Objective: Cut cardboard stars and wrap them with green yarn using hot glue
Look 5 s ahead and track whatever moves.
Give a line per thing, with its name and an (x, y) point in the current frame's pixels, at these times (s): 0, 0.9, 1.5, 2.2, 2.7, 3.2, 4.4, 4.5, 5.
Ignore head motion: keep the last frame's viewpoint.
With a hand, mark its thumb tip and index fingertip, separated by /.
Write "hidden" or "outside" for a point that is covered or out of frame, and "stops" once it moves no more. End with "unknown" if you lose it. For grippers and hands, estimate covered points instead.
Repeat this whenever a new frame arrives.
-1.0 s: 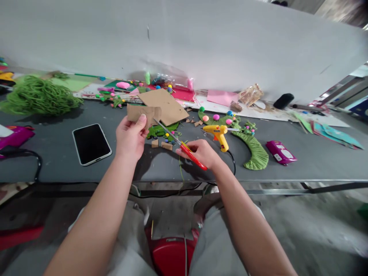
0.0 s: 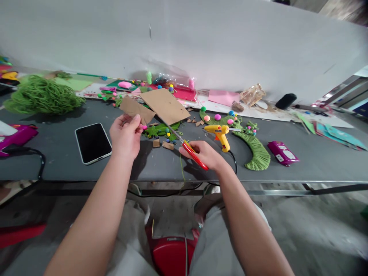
red and yellow handled scissors: (185, 145) (181, 150) stops
small cardboard piece with star outline: (138, 110) (142, 112) (149, 114) (150, 115) (150, 116) (143, 115) (149, 116) stops
left hand: (143, 113)/(134, 117) (137, 115)/(131, 114) (145, 117)/(139, 115) (144, 118)/(139, 114) (145, 120)/(139, 115) (139, 117)/(133, 114) (144, 121)/(139, 116) stops
right hand: (180, 152)/(193, 157) (176, 158)/(190, 159) stops

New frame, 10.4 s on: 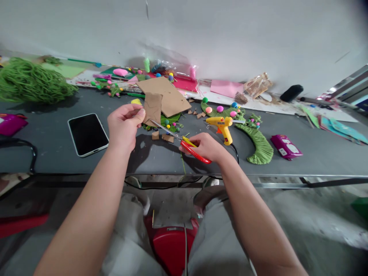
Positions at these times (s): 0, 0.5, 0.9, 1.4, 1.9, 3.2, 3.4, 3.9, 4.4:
red and yellow handled scissors: (183, 142) (182, 143) (189, 136) (190, 133) (192, 131) (190, 133) (186, 137) stops
small cardboard piece with star outline: (153, 108) (154, 108) (140, 100) (150, 105) (159, 107) (149, 96) stops
left hand: (149, 110)/(142, 108) (149, 110)/(143, 108) (143, 108)/(133, 109) (159, 112)/(155, 109) (170, 115)/(164, 111) (156, 106)/(149, 101) (154, 105)/(147, 98) (151, 105)/(143, 98) (152, 106)/(143, 99)
right hand: (181, 150)/(189, 154) (181, 150)/(195, 153) (184, 146)/(197, 149) (183, 141)/(195, 145) (184, 142)/(195, 145) (183, 143)/(193, 147) (180, 148)/(195, 149) stops

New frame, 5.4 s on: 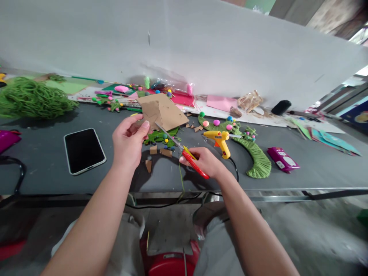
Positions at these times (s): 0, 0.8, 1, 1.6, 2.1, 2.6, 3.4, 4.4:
small cardboard piece with star outline: (151, 113) (152, 114) (152, 114) (142, 117) (147, 119) (154, 121) (153, 119) (157, 121)
left hand: (152, 123)/(143, 116) (152, 123)/(145, 117) (152, 123)/(144, 117) (144, 124)/(131, 115) (142, 122)/(131, 112) (146, 123)/(137, 116) (145, 120)/(135, 115) (149, 123)/(139, 118)

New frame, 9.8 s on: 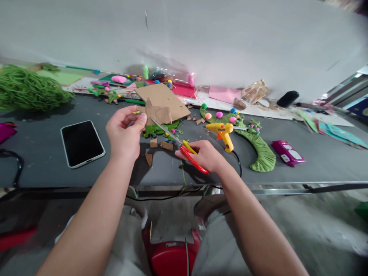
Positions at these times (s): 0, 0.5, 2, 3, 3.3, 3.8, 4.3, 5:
red and yellow handled scissors: (183, 146) (182, 147) (209, 122) stops
small cardboard piece with star outline: (158, 113) (156, 115) (177, 120) (181, 123) (181, 124) (180, 129) (166, 149) (167, 143)
left hand: (148, 115)/(138, 109) (148, 117)/(137, 110) (182, 130)/(174, 119) (181, 134)/(177, 127) (182, 133)/(177, 126) (180, 136)/(175, 126) (177, 148)/(179, 144) (191, 158)/(193, 163)
right hand: (178, 155)/(195, 159) (176, 156)/(196, 158) (186, 127)/(193, 130) stops

